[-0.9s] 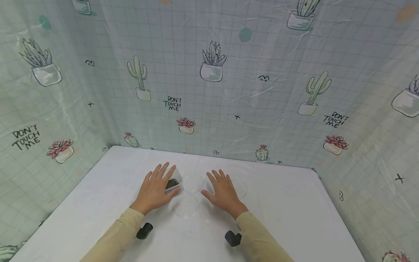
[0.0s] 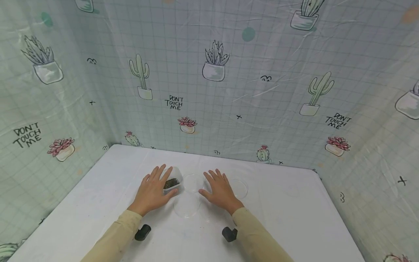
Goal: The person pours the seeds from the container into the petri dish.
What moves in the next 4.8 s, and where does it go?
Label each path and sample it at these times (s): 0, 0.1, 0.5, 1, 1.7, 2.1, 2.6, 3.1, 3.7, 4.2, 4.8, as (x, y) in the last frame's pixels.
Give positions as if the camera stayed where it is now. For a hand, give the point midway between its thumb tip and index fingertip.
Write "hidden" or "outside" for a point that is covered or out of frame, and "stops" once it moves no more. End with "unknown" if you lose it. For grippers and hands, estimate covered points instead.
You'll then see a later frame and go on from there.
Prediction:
left hand: (172, 180) (172, 180) (170, 180) (167, 180) (164, 180) (162, 182) (164, 183) (164, 181) (164, 178) (166, 176) (167, 174)

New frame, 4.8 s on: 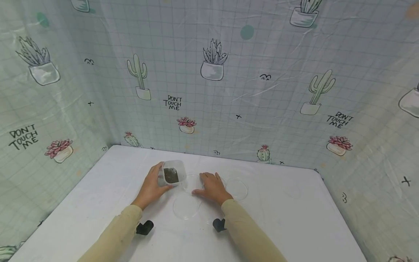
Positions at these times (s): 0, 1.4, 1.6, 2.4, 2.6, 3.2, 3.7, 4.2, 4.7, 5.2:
clear square plastic seed container: (173, 173) (179, 174) (180, 173) (184, 174) (184, 174) (186, 174) (188, 174) stops
left hand: (166, 175) (172, 171) (173, 171) (177, 170) (178, 170) (180, 169) (182, 169) (184, 168) stops

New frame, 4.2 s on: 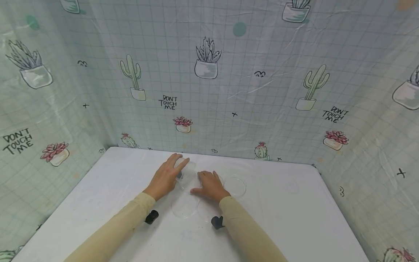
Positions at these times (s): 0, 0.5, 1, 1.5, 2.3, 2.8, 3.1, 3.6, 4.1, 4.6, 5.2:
clear square plastic seed container: (186, 173) (187, 173) (188, 173) (188, 172) (189, 172) (189, 172) (189, 172) (186, 171) (183, 171) (179, 171) (175, 171)
left hand: (181, 168) (182, 168) (183, 168) (184, 168) (185, 168) (185, 168) (184, 168) (181, 167) (176, 169) (173, 170) (167, 170)

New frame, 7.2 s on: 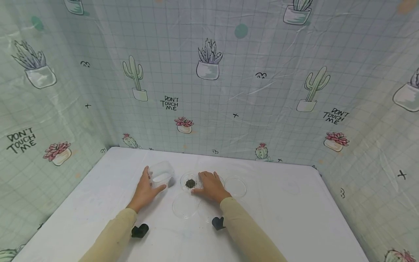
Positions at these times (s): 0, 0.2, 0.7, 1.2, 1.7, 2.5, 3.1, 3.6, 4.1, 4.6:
left hand: (154, 176) (153, 175) (151, 176) (154, 175) (162, 180) (174, 190) (180, 201) (183, 205) stops

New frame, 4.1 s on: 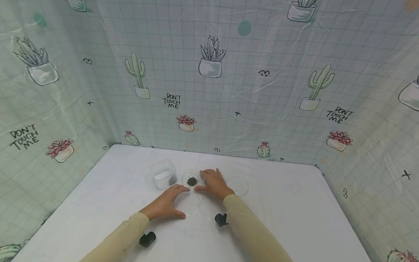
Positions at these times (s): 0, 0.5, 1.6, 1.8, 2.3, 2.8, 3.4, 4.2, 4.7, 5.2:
clear round petri dish lid: (187, 203) (185, 202) (184, 193) (186, 191) (190, 187) (191, 185) (191, 184) stops
left hand: (186, 204) (184, 204) (184, 194) (185, 193) (188, 190) (189, 188) (191, 187) (192, 184) stops

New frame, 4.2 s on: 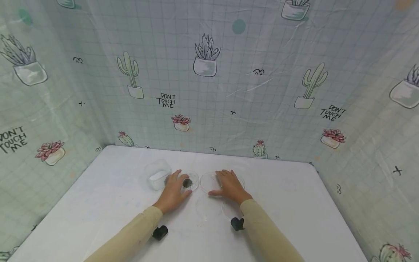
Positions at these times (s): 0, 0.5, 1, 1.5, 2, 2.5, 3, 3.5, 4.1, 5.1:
left hand: (188, 184) (189, 184) (188, 183) (185, 178) (176, 175) (168, 173) (162, 173) (157, 173) (154, 173) (153, 174)

